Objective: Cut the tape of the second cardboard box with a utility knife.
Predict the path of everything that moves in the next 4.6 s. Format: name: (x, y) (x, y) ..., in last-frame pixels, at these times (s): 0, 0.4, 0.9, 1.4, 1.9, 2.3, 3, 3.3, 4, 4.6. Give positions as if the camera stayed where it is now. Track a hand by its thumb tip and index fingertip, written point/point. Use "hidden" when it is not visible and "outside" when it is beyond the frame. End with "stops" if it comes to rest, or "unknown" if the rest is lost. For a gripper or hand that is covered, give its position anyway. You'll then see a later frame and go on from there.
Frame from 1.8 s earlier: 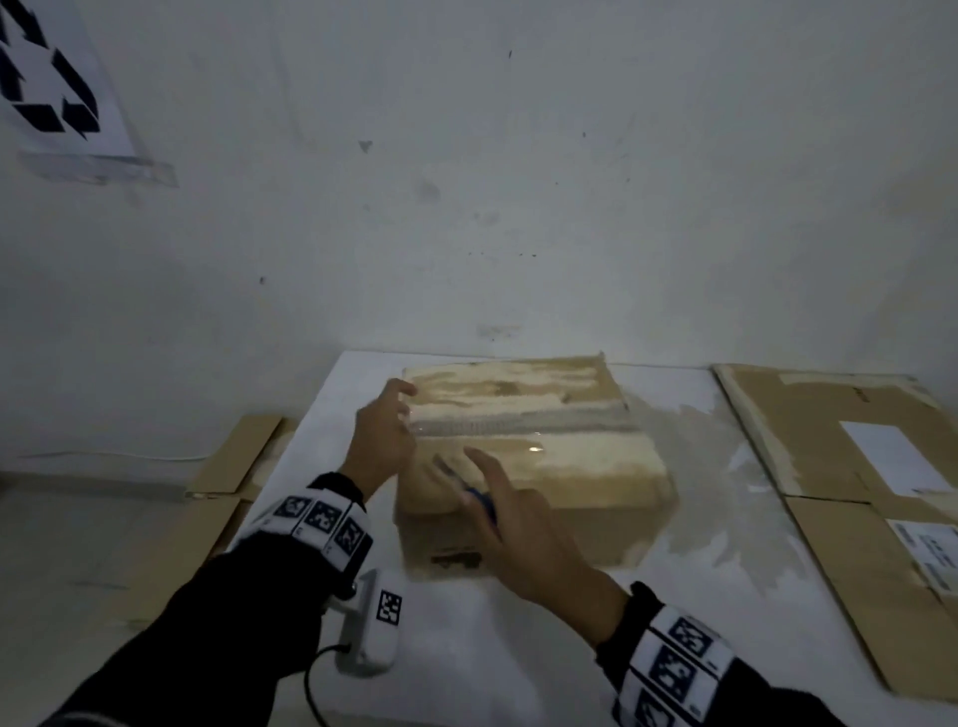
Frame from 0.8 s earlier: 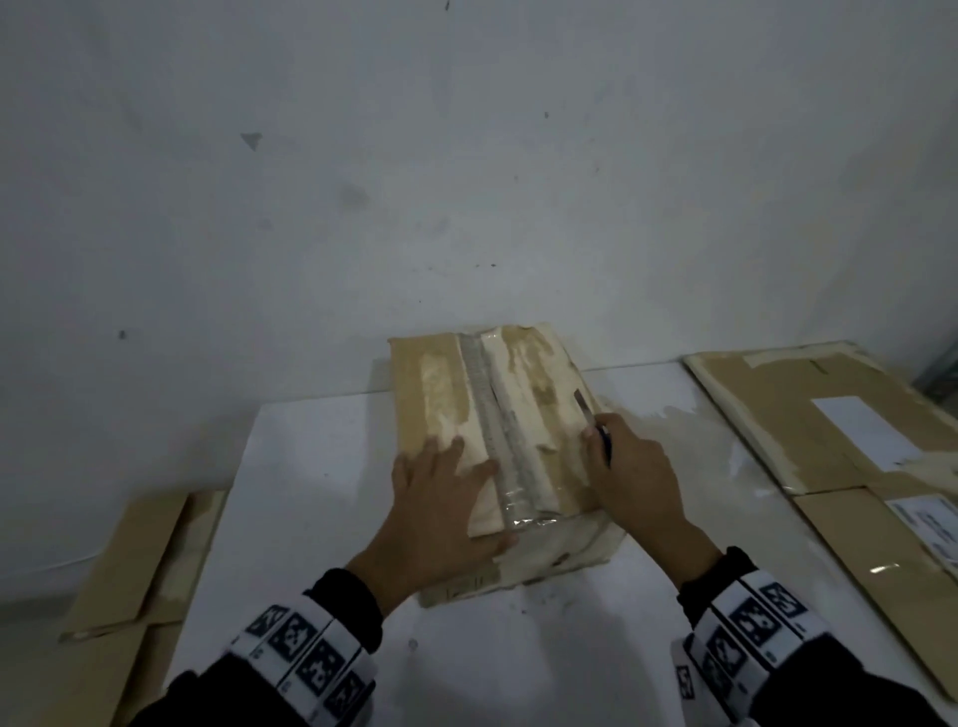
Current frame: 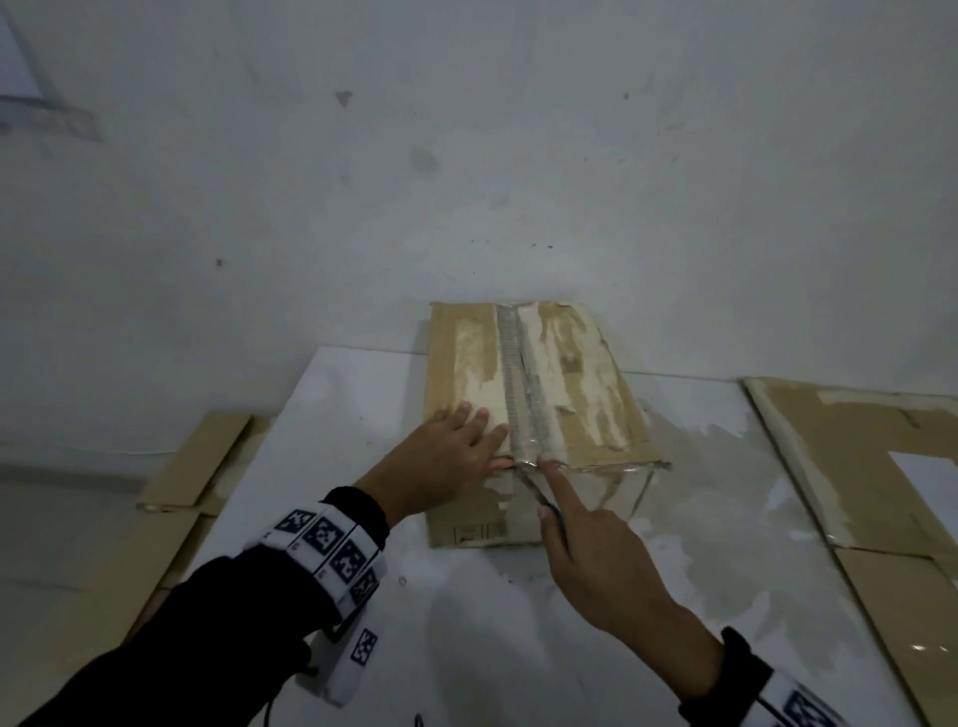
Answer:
blue utility knife: (548, 507) (545, 508) (543, 489) (569, 513) (585, 484) (568, 508) (564, 485) (613, 504) (710, 542) (688, 532)
left hand: (505, 455)/(489, 436) (510, 462)/(493, 442) (507, 459)/(494, 441) (501, 476)/(525, 458) (561, 453)/(544, 456) (552, 432)/(545, 427) (549, 429)/(546, 424) (555, 428)/(553, 419) (552, 433)/(530, 439) (559, 445)/(530, 433)
right hand: (539, 513)/(536, 454) (540, 507)/(537, 463) (550, 497)/(543, 459) (563, 504)/(560, 470) (578, 477)/(582, 440) (560, 509)/(581, 448) (556, 481)/(572, 454) (565, 472)/(578, 441) (698, 553)/(710, 550) (660, 457)/(675, 422)

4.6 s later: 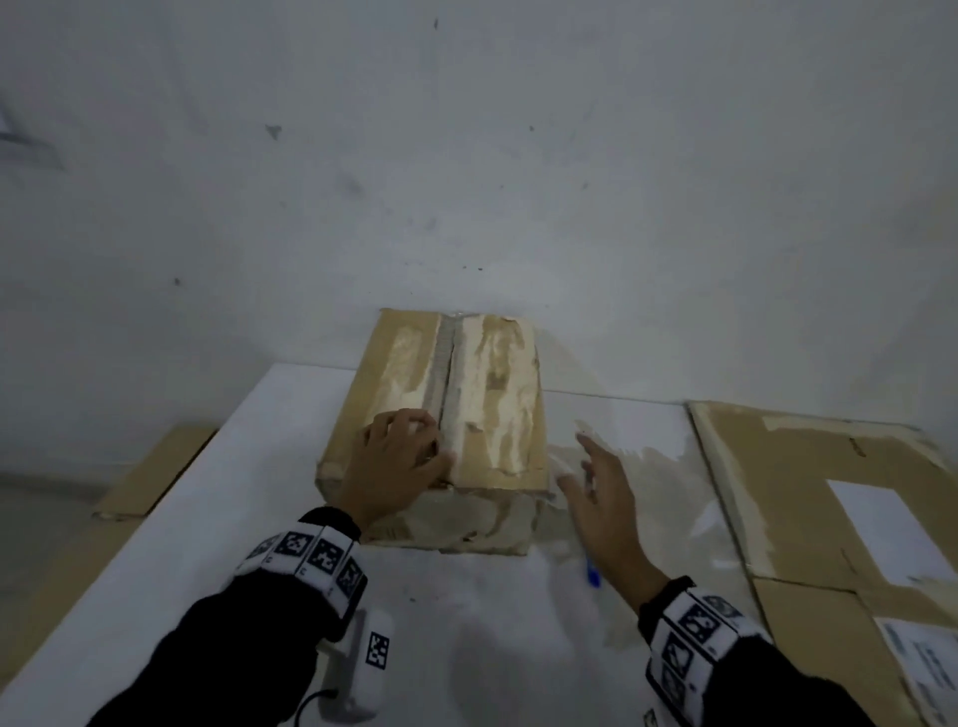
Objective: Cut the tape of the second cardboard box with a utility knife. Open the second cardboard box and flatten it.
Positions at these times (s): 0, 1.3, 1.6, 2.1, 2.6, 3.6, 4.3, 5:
worn cardboard box with torn patches and UN 3481 label: (443, 430) (431, 451) (428, 428) (368, 423) (348, 426) (218, 435) (276, 437) (277, 448)
left hand: (450, 461)/(435, 449) (338, 448)/(334, 439) (377, 443)/(366, 433) (387, 401)/(402, 392) (327, 371)/(305, 354) (203, 432)/(197, 428) (196, 391)/(200, 365) (205, 377)/(200, 373)
right hand: (559, 476)/(581, 442) (519, 468)/(534, 458) (510, 429)/(522, 413) (384, 428)/(443, 400) (433, 440)/(477, 398) (239, 414)/(257, 377) (320, 445)/(366, 444) (472, 403)/(439, 418)

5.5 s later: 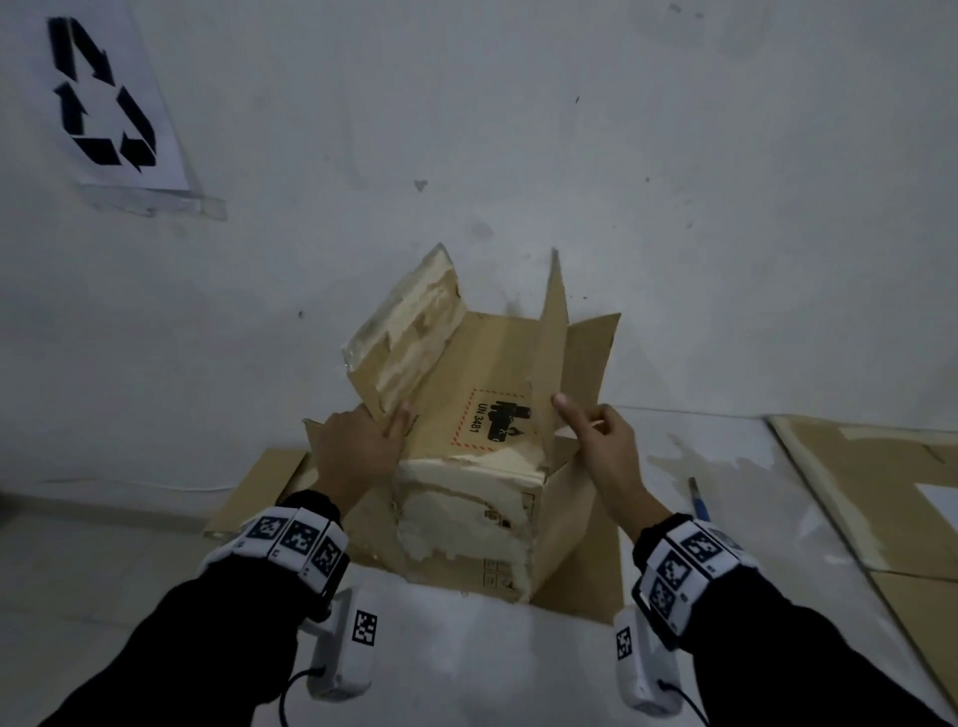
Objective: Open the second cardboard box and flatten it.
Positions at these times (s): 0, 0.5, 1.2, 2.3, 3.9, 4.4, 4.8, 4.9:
worn cardboard box with torn patches and UN 3481 label: (479, 457) (565, 469) (606, 466) (601, 457) (603, 519) (573, 513) stops
left hand: (409, 396)/(380, 436) (493, 409)/(475, 455) (526, 405)/(540, 406) (563, 411)/(552, 424) unknown
right hand: (553, 395)/(571, 429) (723, 467)/(730, 474) (825, 527)/(813, 533) (658, 431)/(693, 410) (680, 449)/(715, 459) (657, 422)/(682, 427) (596, 503)/(609, 479) (585, 528)/(604, 483)

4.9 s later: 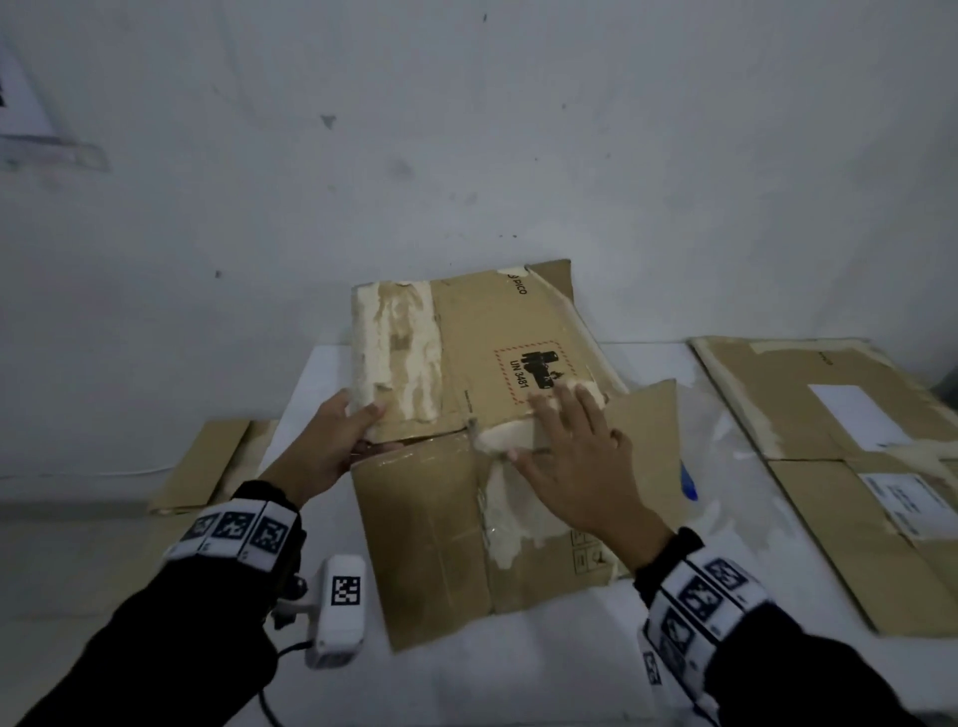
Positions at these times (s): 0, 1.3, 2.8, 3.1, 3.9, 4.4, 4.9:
worn cardboard box with torn patches and UN 3481 label: (501, 442) (520, 448) (520, 485) (525, 483) (542, 539) (769, 509) (924, 462)
left hand: (385, 399)/(386, 392) (490, 378)/(485, 359) (481, 467)/(472, 439) (483, 544)/(463, 500) (417, 551)/(413, 566) (612, 539)/(619, 576) (795, 459)/(800, 476)
right hand: (515, 448)/(533, 408) (521, 374)/(528, 357) (535, 464)/(556, 442) (506, 552)/(515, 530) (687, 590)/(684, 595) outside/(948, 591) outside

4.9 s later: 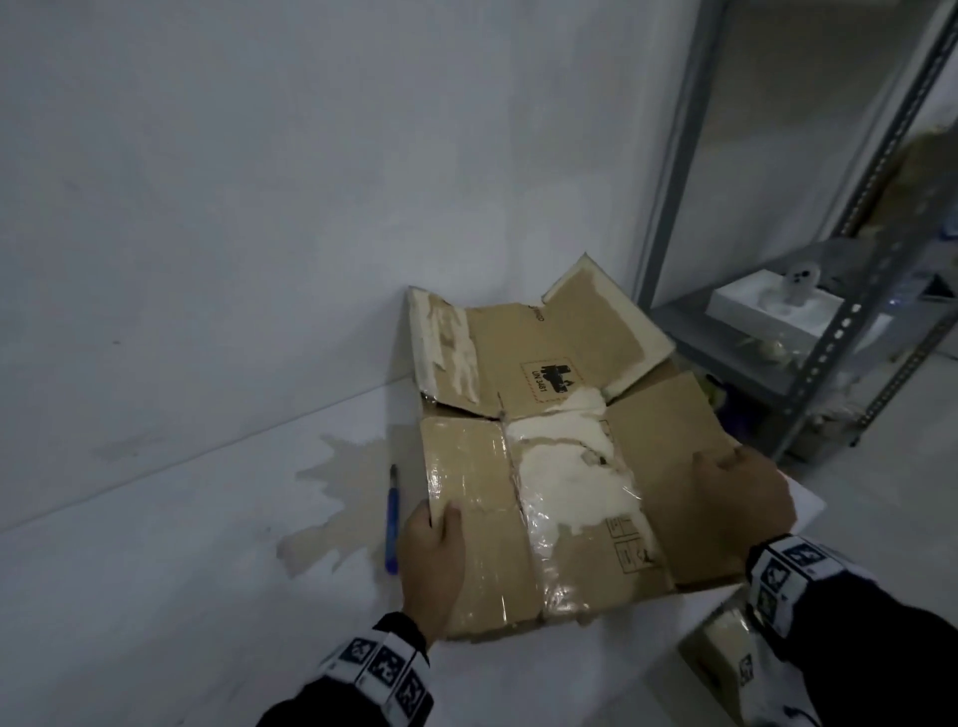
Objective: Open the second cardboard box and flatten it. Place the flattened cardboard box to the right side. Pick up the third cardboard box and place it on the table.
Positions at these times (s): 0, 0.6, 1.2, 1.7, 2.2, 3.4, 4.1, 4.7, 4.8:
worn cardboard box with torn patches and UN 3481 label: (557, 450) (608, 445) (598, 440) (579, 435) (560, 431) stops
left hand: (452, 500)/(461, 515) (558, 531)/(548, 512) (541, 531)/(534, 524) unknown
right hand: (712, 449)/(729, 466) (728, 423)/(732, 428) (702, 426)/(710, 432) unknown

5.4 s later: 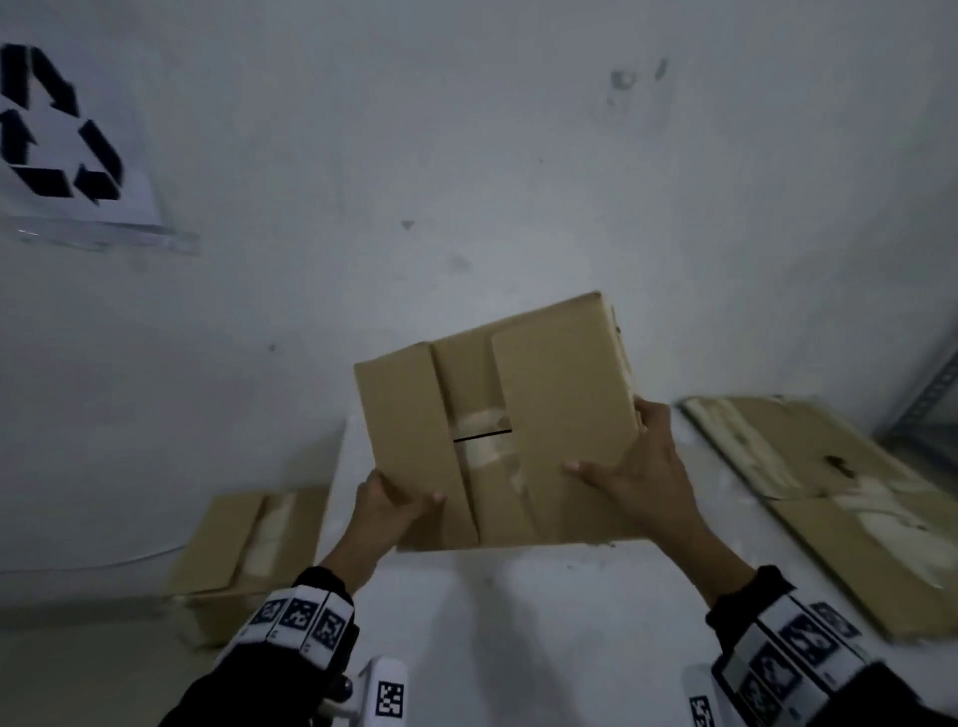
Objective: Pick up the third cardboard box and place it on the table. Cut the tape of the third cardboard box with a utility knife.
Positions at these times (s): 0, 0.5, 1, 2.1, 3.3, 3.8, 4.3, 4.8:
blue utility knife: (698, 513) (698, 513) (698, 513) (694, 488) (609, 411) (607, 417) (606, 423) (599, 428)
plain cardboard box with taped seam and white label: (501, 432) (618, 386) (598, 416) (640, 466) (598, 474) (606, 477) stops
left hand: (443, 485)/(405, 468) (495, 406)/(529, 424) (498, 432)/(482, 442) (603, 476)/(569, 447) (560, 410)/(538, 387) stops
right hand: (563, 459)/(631, 402) (642, 469)/(642, 431) (660, 402)/(664, 379) (692, 511)/(688, 514) (594, 394)/(607, 400) unknown

